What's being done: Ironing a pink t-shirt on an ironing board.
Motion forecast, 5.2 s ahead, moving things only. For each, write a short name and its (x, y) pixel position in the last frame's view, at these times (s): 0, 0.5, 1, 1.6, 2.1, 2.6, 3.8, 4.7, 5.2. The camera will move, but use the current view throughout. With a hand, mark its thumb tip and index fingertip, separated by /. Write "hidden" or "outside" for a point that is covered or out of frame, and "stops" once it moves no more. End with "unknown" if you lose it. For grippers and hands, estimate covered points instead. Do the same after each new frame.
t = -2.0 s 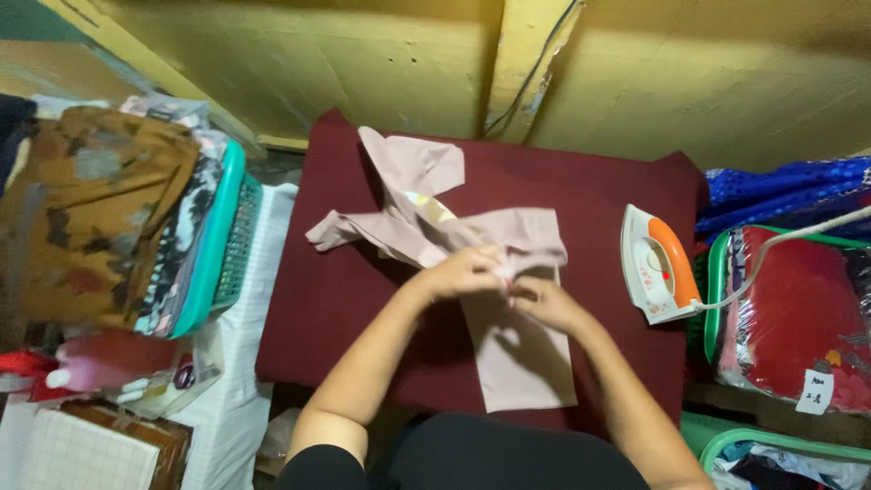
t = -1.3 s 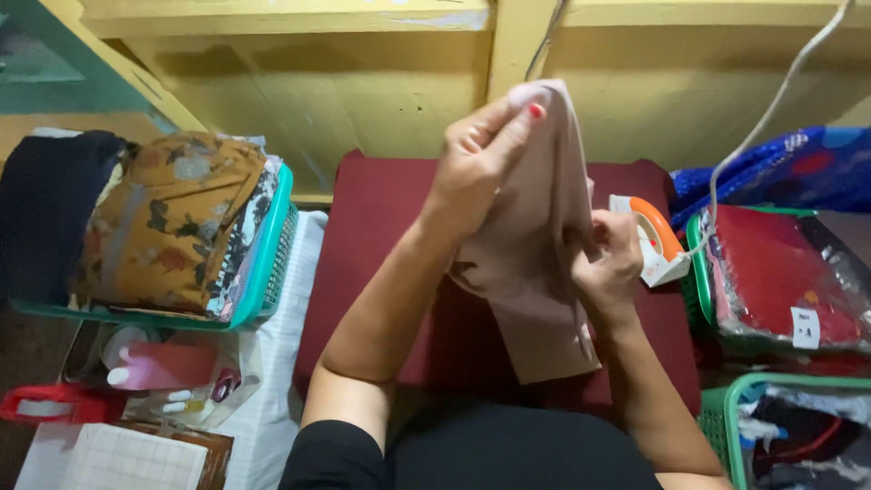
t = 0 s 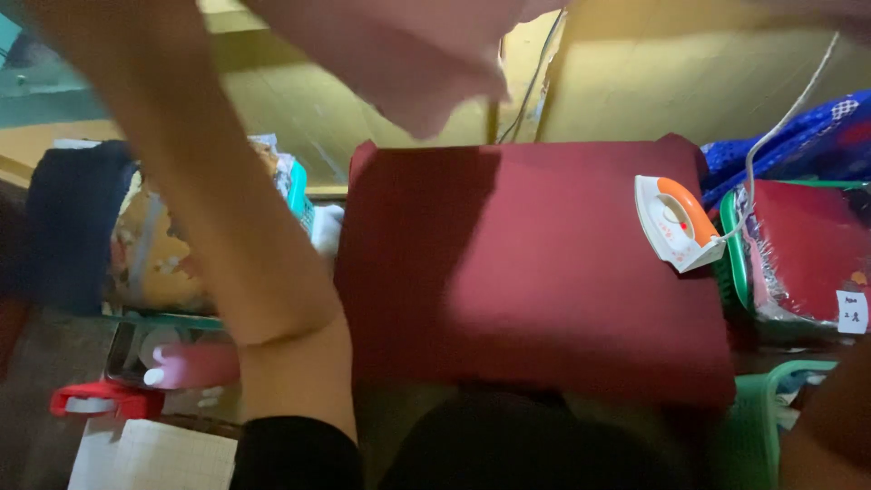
pink t-shirt: hidden (511, 235) (490, 171) (449, 267) (449, 256) (438, 258) (433, 254) (443, 261) (439, 255)
white and orange iron: (676, 222) (676, 222) (676, 222) (676, 222) (676, 222) (676, 222) (481, 307) (582, 332) (485, 284)

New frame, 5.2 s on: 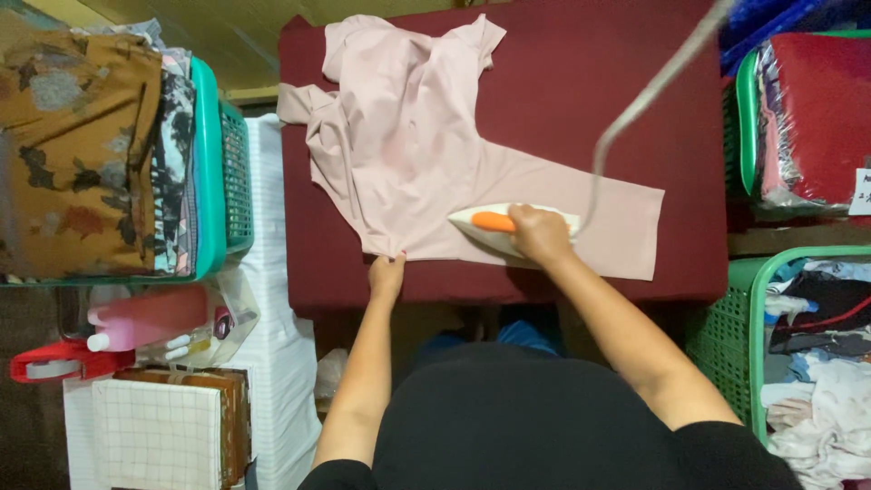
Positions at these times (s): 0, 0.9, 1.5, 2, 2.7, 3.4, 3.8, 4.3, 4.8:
white and orange iron: (509, 227) (521, 204) (534, 186) (558, 187) (608, 195) (546, 177) (529, 162) (590, 192) (620, 206)
right hand: (519, 227)/(520, 221) (532, 203)/(532, 196) (531, 188)/(548, 180) (559, 189)/(570, 178) (616, 194)/(625, 186) (545, 177)/(562, 173) (530, 161)/(543, 154) (594, 198)/(601, 180) (633, 207)/(635, 198)

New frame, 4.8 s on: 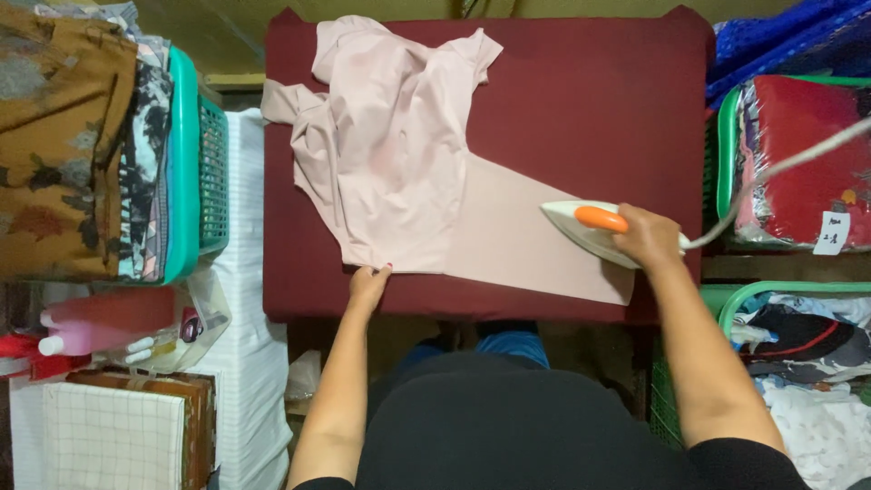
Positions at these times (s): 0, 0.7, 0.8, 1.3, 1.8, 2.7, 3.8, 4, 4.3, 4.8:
white and orange iron: (606, 227) (477, 209) (494, 208) (624, 257) (486, 252) (576, 287) (614, 279) (562, 265) (494, 244) (574, 244)
right hand: (619, 229)/(621, 221) (486, 207)/(487, 200) (503, 215)/(506, 206) (631, 259)/(634, 246) (493, 257)/(498, 247) (588, 289)/(589, 282) (620, 283)/(629, 274) (574, 268)/(575, 257) (508, 245)/(509, 237) (589, 243)/(588, 236)

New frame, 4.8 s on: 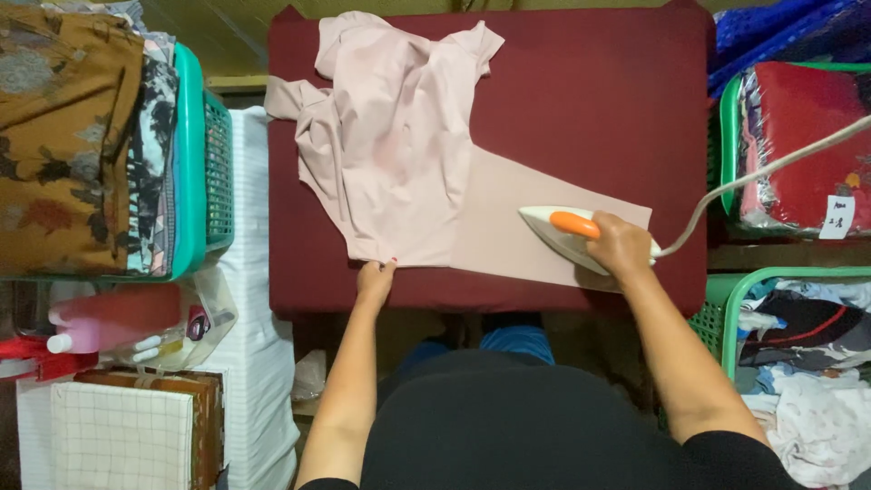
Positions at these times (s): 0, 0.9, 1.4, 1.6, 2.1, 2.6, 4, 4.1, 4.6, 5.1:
pink t-shirt: (425, 166) (430, 177) (428, 175) (427, 170) (427, 171) (403, 178) (470, 158) (470, 159) (459, 151) (460, 144)
white and orange iron: (580, 234) (613, 225) (643, 203) (648, 178) (654, 123) stops
left hand: (395, 259)/(386, 267) (394, 260)/(385, 262) (393, 257)/(385, 263) (381, 248)/(380, 251) (362, 238)/(368, 237) (281, 238)/(291, 217) (449, 45)/(451, 50) (457, 51)/(460, 57) (543, 270)/(575, 256) (570, 273)/(591, 251)
right hand: (594, 234)/(593, 226) (627, 229)/(628, 219) (661, 203)/(666, 196) (657, 173)/(669, 168) (619, 147)/(634, 108) (578, 273)/(566, 248) (616, 244)/(612, 249) (619, 244)/(617, 250) (625, 239)/(627, 238) (631, 231)/(636, 226)

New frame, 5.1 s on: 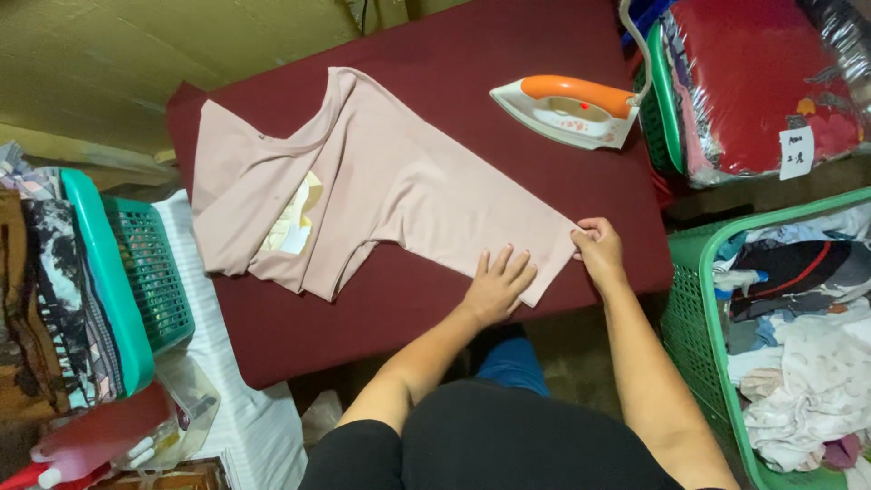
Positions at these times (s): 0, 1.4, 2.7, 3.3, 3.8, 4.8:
pink t-shirt: (374, 188) (347, 207) stops
white and orange iron: (569, 110) (509, 229) (529, 251) (432, 239) (426, 250) (418, 232)
left hand: (518, 293)/(534, 266) (362, 280)/(345, 260) (365, 290)/(354, 256) (360, 289)/(351, 255) (353, 285)/(351, 261) (354, 290)/(351, 264)
right hand: (574, 232)/(579, 224) (515, 237)/(517, 207) (532, 263)/(539, 243) (435, 248)/(433, 229) (429, 259)/(425, 245) (422, 236)/(415, 229)

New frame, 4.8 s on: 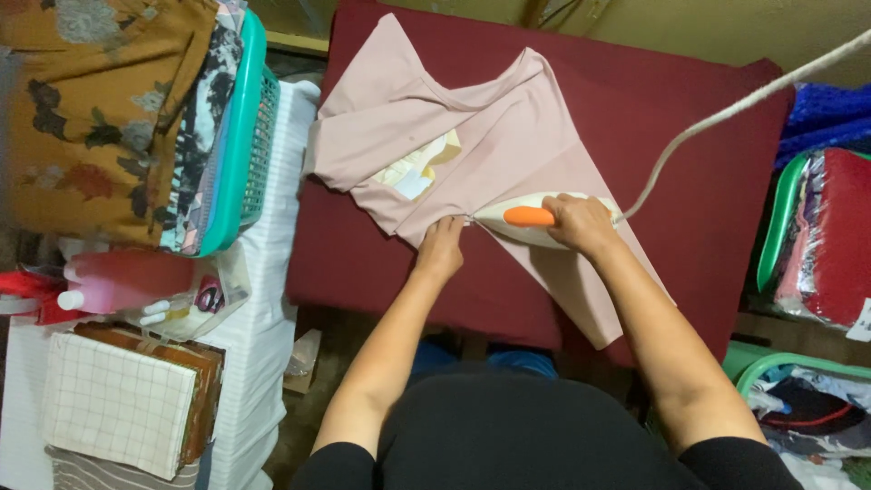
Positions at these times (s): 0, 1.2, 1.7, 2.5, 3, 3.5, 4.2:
white and orange iron: (540, 220) (595, 316) (523, 247) (591, 252) (579, 152) (576, 148) (642, 259)
right hand: (555, 225)/(552, 216) (604, 329)/(613, 315) (533, 256)/(543, 246) (609, 259)/(615, 255) (585, 155)/(606, 147) (582, 151)/(603, 141) (656, 270)/(669, 261)

